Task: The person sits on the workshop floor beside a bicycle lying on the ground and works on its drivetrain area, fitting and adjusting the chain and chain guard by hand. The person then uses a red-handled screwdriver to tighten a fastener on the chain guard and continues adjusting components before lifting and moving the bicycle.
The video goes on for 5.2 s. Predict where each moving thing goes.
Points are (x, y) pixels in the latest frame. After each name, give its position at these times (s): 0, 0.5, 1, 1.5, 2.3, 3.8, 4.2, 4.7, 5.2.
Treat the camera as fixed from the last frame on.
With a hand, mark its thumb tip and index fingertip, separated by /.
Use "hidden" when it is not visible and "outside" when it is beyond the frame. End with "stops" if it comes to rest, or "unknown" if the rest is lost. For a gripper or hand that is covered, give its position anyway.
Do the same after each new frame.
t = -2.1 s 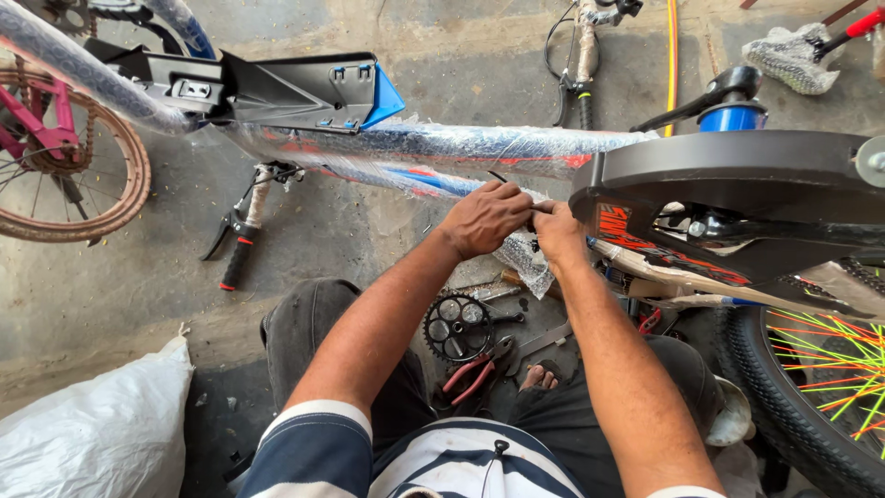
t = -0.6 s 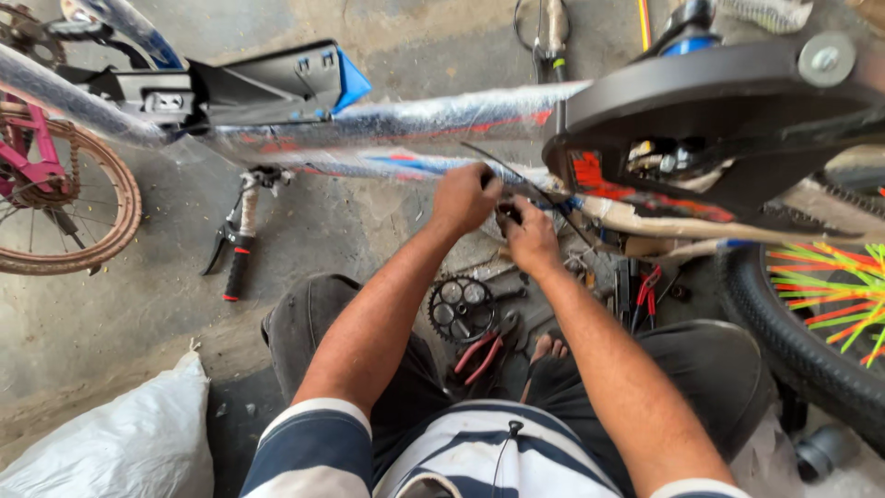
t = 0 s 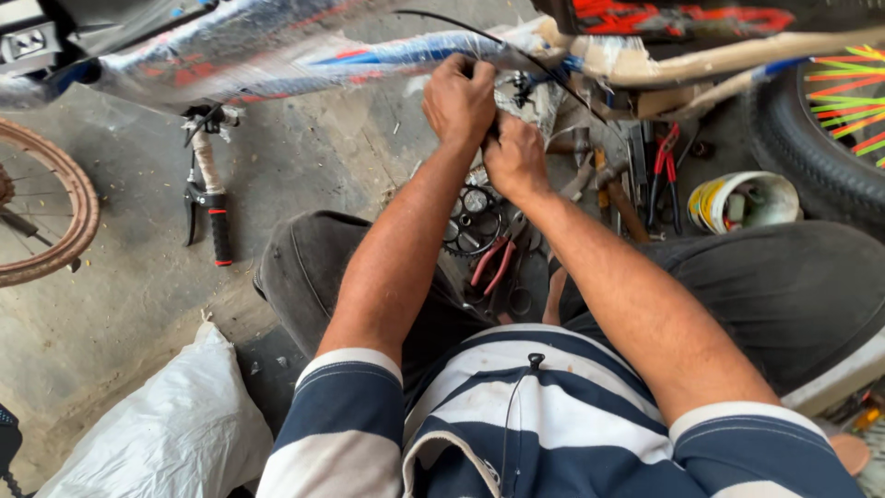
white string: hidden (472, 59) (476, 84) (485, 77) (467, 71) (459, 70) (403, 52) (337, 127) (279, 195)
yellow and black hacksaw blade: hidden (612, 192) (612, 192) (612, 192) (612, 192) (489, 77) (457, 220) (462, 197) (468, 172)
left hand: (483, 62)/(476, 69) (466, 74)/(470, 74) (459, 117)/(455, 111) (464, 101)/(457, 96) (461, 85)/(445, 90) (450, 74)/(452, 73) (417, 38)/(417, 36) (504, 53)/(514, 43) (142, 140)/(142, 128)
right hand: (488, 126)/(487, 123) (548, 183)/(551, 166) (497, 297)/(497, 284) (480, 294)/(478, 274) (586, 209)/(600, 200) (483, 78)/(483, 84) (472, 237)/(471, 226) (447, 185)/(462, 135) (480, 206)/(472, 197)

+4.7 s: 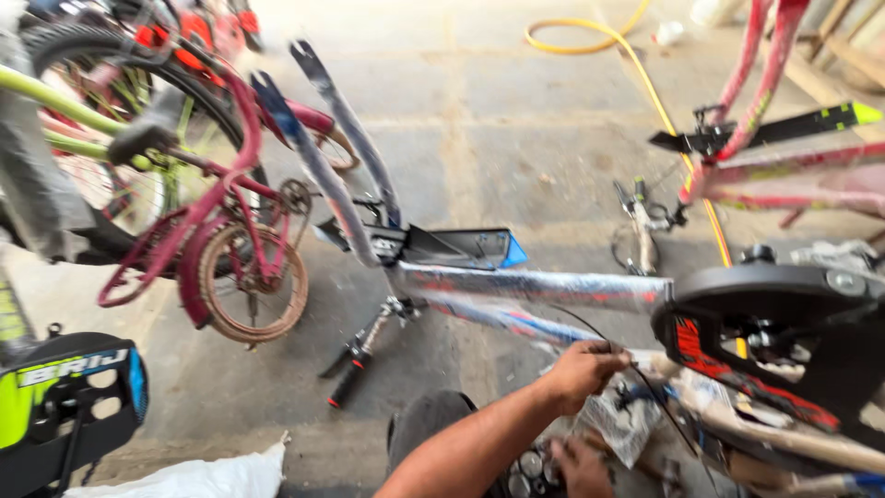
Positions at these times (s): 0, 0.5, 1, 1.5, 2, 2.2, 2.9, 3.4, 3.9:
blue plastic-wrapped bicycle frame with black chain guard: (615, 290) (615, 290) (615, 290) (615, 290) (615, 290) (603, 302) (601, 286) (561, 301) (616, 289)
white string: (491, 348) (433, 365) (409, 376) hidden hidden hidden hidden (402, 410) (402, 410)
yellow and black hacksaw blade: (548, 457) (560, 438) (560, 442) stops
left hand: (623, 359)/(631, 356) (390, 300)/(393, 295) (264, 317)/(270, 314) (348, 380)/(336, 365) (645, 351)/(612, 261) (644, 342)/(615, 266) (622, 326)/(619, 317) (647, 333)/(645, 320) (468, 352)/(464, 356)
right hand: (541, 437)/(565, 405) (560, 477)/(553, 466) (549, 417)/(547, 411) (650, 479)/(655, 457) (653, 473)/(656, 454) (651, 482)/(655, 460) (643, 494)/(648, 468) outside/(645, 481) outside

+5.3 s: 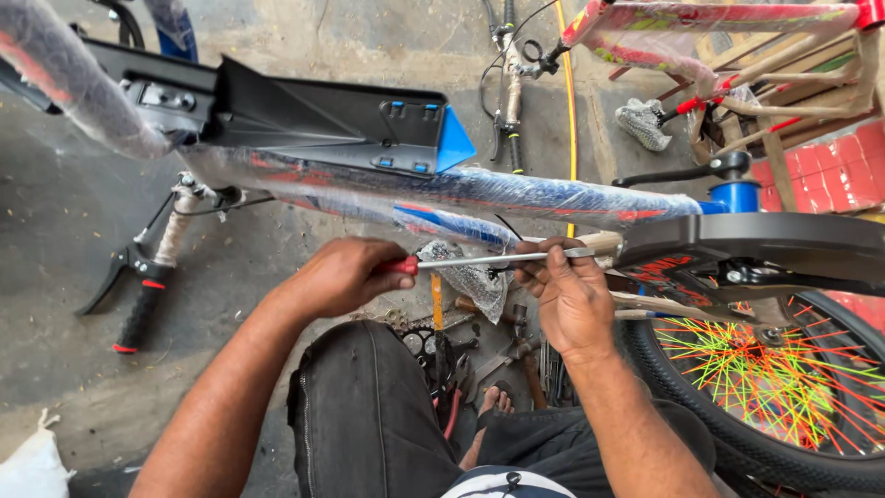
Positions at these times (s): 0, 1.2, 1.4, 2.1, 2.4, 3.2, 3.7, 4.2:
blue plastic-wrapped bicycle frame with black chain guard: (588, 202) (588, 202) (588, 202) (588, 202) (588, 202) (542, 200) (552, 202) (529, 209)
red-handled screwdriver: (463, 261) (479, 237) (481, 233) (496, 303) outside outside outside outside
left hand: (409, 286)/(404, 262) (426, 244)/(430, 232) (432, 238)/(430, 214) (465, 303)/(476, 287) (875, 305)/outside outside outside outside
right hand: (560, 252)/(547, 247) (595, 241)/(580, 237) (601, 234)/(585, 226) (508, 348)/(529, 307) outside outside outside unknown

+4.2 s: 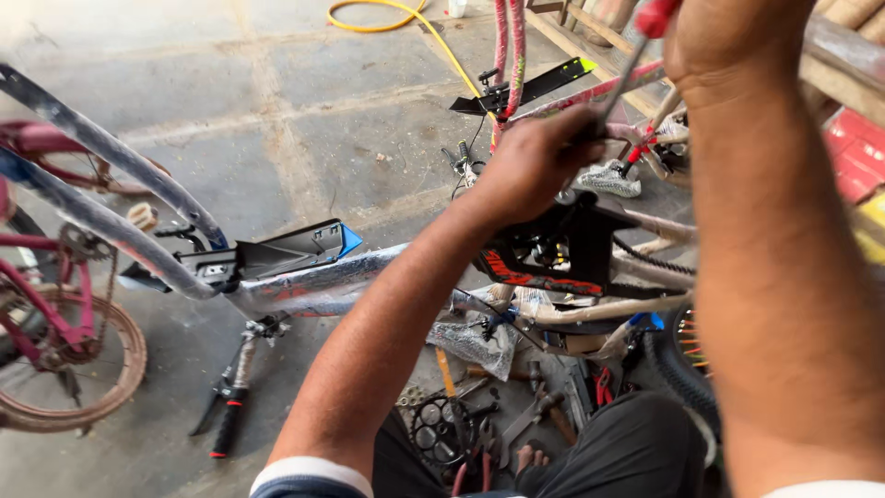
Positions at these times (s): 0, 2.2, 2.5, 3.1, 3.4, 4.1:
blue plastic-wrapped bicycle frame with black chain guard: (415, 260) (486, 300) (477, 267) (464, 229) (426, 249) (445, 180)
red-handled screwdriver: (640, 48) (468, 385) (468, 385) hidden hidden hidden
left hand: (599, 155)/(592, 129) (437, 343)/(420, 339) (457, 374)/(441, 373) (115, 270)/(33, 291) (110, 226)/(50, 254) (149, 64)/(138, 69)

